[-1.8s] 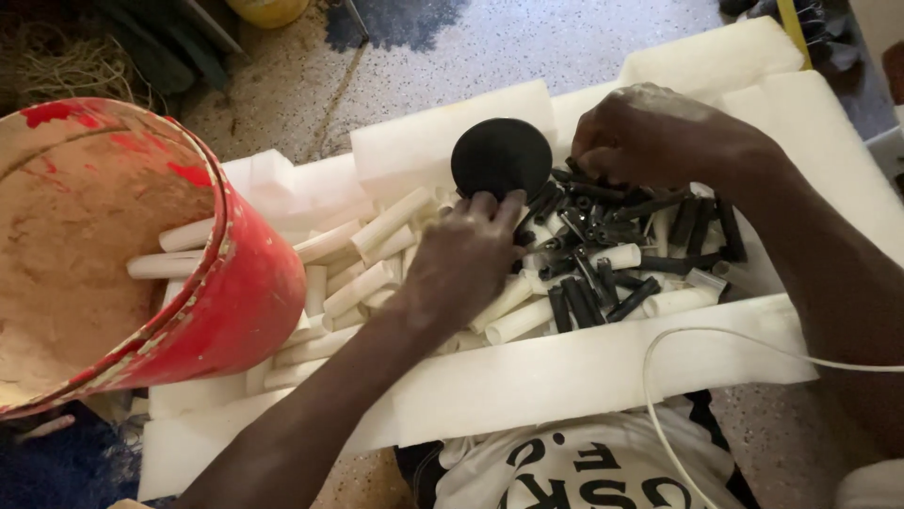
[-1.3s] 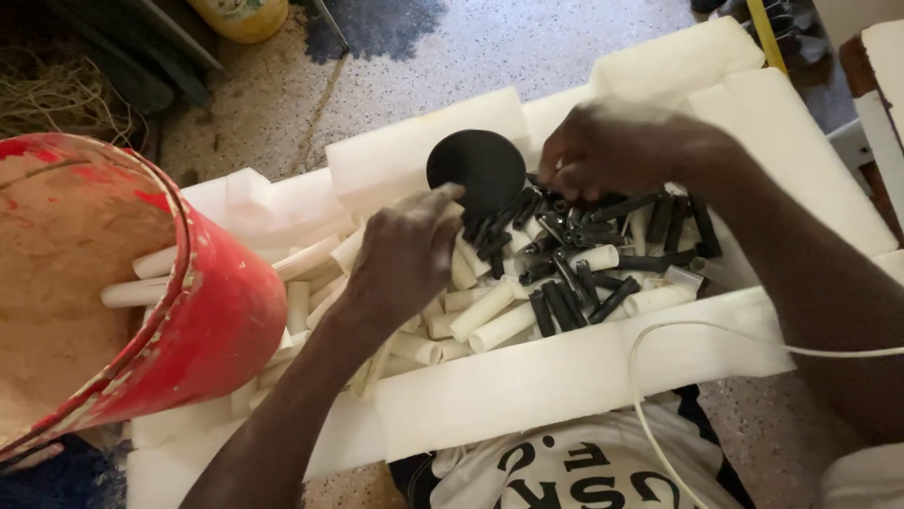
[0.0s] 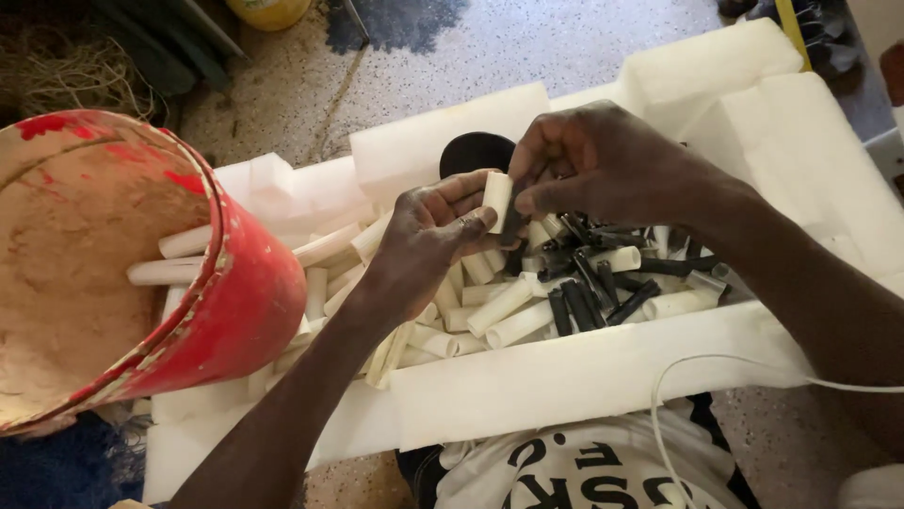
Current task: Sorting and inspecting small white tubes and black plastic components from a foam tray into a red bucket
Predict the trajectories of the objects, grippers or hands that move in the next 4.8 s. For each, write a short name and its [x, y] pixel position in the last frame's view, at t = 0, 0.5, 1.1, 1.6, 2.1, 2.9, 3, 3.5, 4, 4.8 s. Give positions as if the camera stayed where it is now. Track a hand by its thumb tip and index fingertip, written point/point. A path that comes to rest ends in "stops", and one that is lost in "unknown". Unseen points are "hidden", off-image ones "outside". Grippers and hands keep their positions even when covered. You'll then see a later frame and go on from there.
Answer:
short white tube: [496, 201] [497, 199] [498, 197] [494, 190] [454, 172] [98, 205] hidden hidden hidden hidden
short black tube: [516, 212] [519, 206] [514, 175] hidden hidden hidden hidden hidden hidden hidden
long white tube: hidden hidden hidden hidden hidden [407, 312] [407, 312] [407, 312] [378, 292] [528, 202]
left hand: [498, 211]/[511, 175] [499, 211]/[508, 171] [501, 214]/[509, 168] [504, 214]/[499, 159] [477, 181]/[483, 137] [92, 194]/[93, 158] [73, 200]/[73, 146] [369, 351]/[384, 327] [330, 314]/[366, 268] [515, 187]/[516, 152]
right hand: [524, 209]/[518, 190] [529, 186]/[517, 172] [518, 172]/[522, 165] [507, 161]/[536, 190] [516, 147]/[538, 184] [546, 219]/[534, 202] [546, 224]/[541, 206] [557, 235]/[536, 217] [555, 224]/[548, 211] [583, 170]/[576, 172]

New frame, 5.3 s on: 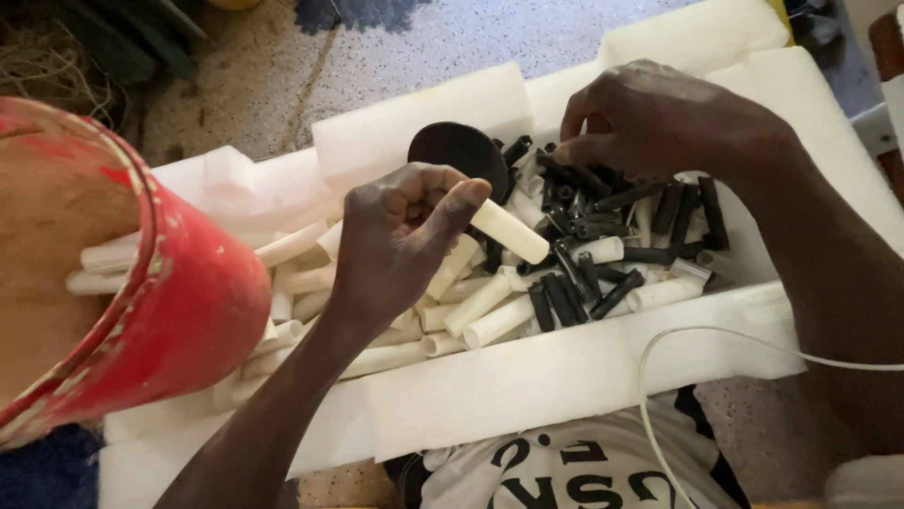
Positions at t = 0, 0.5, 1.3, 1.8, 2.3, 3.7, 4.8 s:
long white tube: [503, 228] [519, 217] [506, 221] [492, 207] [488, 206] [461, 178] [459, 173]
left hand: [483, 189]/[478, 197] [491, 224]/[485, 205] [493, 230]/[497, 209] [473, 219]/[478, 197] [469, 215]/[478, 194] [438, 191]/[445, 168] [431, 188]/[442, 162]
right hand: [561, 155]/[573, 157] [579, 158]/[585, 160] [603, 131]/[605, 129] [618, 149]/[632, 140] [590, 177]/[586, 148] [572, 146]/[557, 138] [634, 110]/[628, 104]

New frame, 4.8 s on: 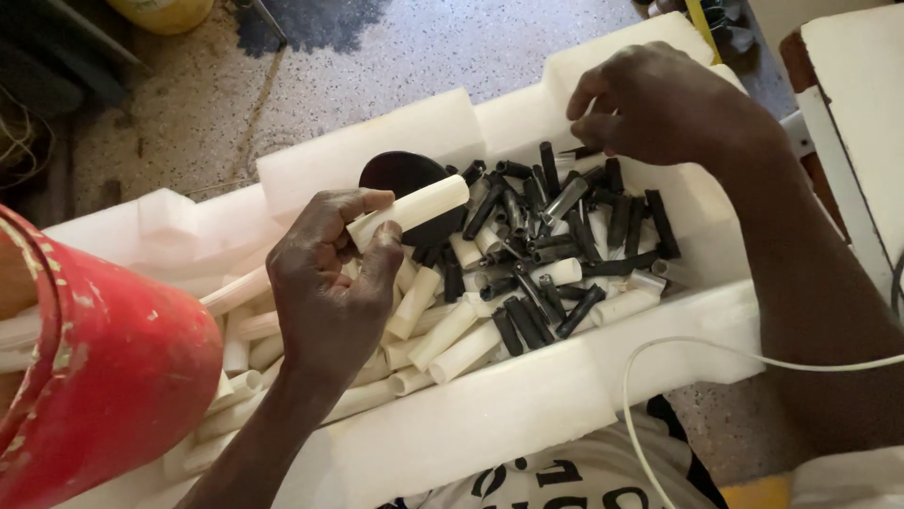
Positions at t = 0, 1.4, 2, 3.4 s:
long white tube: [411, 212] [416, 215] [417, 216] [424, 190]
long black tube: hidden hidden [512, 146] [496, 120]
right hand: [579, 135]/[573, 129] [525, 185]/[506, 171] [533, 114]/[532, 110] [522, 97]/[532, 91]

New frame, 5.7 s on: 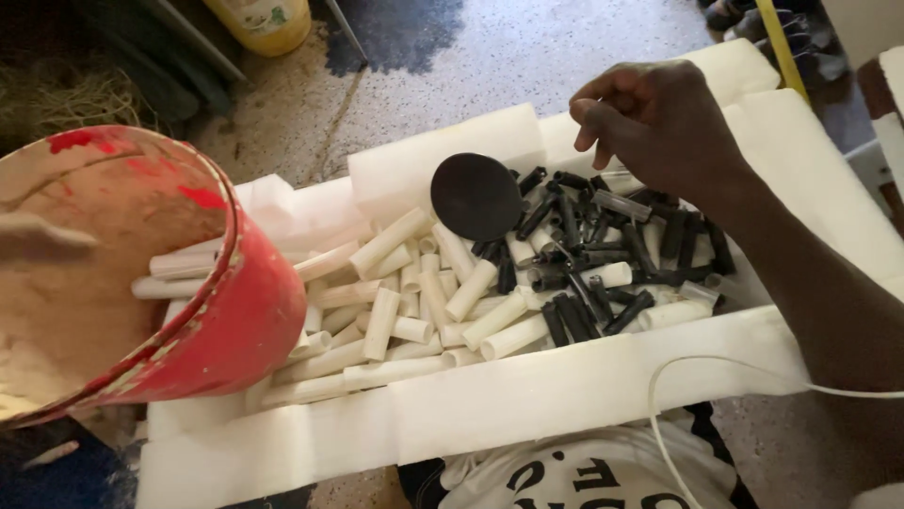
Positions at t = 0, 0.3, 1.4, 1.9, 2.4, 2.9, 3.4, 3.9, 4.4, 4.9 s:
black tube: hidden hidden hidden [572, 244] [580, 161] [600, 128] [590, 160] [601, 161] [602, 172] [580, 199]
left hand: [231, 467]/[281, 382] [392, 307]/[419, 256] [407, 250]/[393, 232] [411, 250]/[400, 240] [407, 248]/[400, 229] [399, 235]/[407, 178] [402, 234]/[407, 165] [408, 232]/[418, 178] [414, 233]/[429, 200] [411, 233]/[422, 215]
right hand: [575, 108]/[575, 124] [593, 139]/[596, 149] [571, 226]/[577, 207] [572, 229]/[550, 227] [582, 169]/[574, 164] [603, 130]/[595, 136] [604, 171]/[598, 172] [608, 148]/[598, 153] [589, 165]/[599, 177] [571, 177]/[584, 179]

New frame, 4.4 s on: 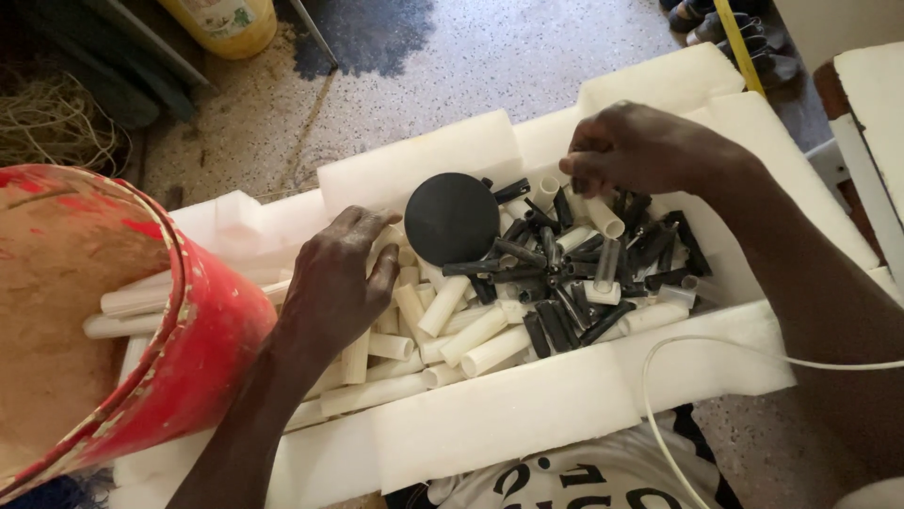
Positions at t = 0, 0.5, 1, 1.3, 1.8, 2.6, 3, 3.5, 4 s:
white tube: [444, 305] [444, 305] [444, 305] [444, 305] [452, 295] [450, 298] [428, 266] [458, 235] [457, 239]
black tube: [579, 180] [558, 207] [555, 211] [557, 209] [557, 208] [557, 209] [559, 209] [486, 248] [486, 225]
left hand: [391, 248]/[405, 213] [387, 248]/[399, 228] [398, 272]/[415, 272] [411, 295]/[415, 287] [451, 318]/[443, 301] [459, 305]/[435, 292] [429, 282]/[436, 251] [452, 266]/[462, 211] [454, 268]/[465, 224]
right hand: [566, 173]/[577, 185] [548, 185]/[562, 187] [548, 179]/[549, 185] [546, 180]/[550, 188] [546, 168]/[551, 171] [548, 170]/[551, 173] [552, 163]/[556, 171] [511, 236]/[500, 234] [496, 200]/[499, 195]

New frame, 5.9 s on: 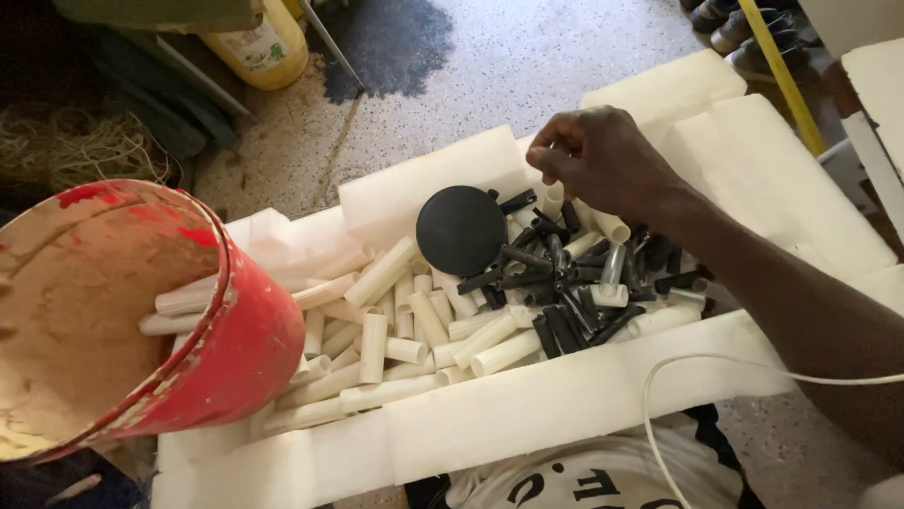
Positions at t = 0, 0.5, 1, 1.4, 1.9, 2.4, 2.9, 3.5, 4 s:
white tube: [428, 320] [428, 320] [428, 320] [428, 320] [432, 317] [429, 282] [454, 289] [473, 258] [448, 233]
black tube: hidden hidden hidden [538, 196] [556, 212] [537, 208] [534, 208] [526, 184] [524, 158]
right hand: [536, 159]/[535, 156] [541, 197]/[540, 204] [544, 227]/[543, 233] [526, 171]/[528, 170] [525, 144]/[531, 160] [514, 160]/[516, 161] [505, 172]/[497, 180] [511, 144]/[511, 154] [536, 115]/[519, 135]

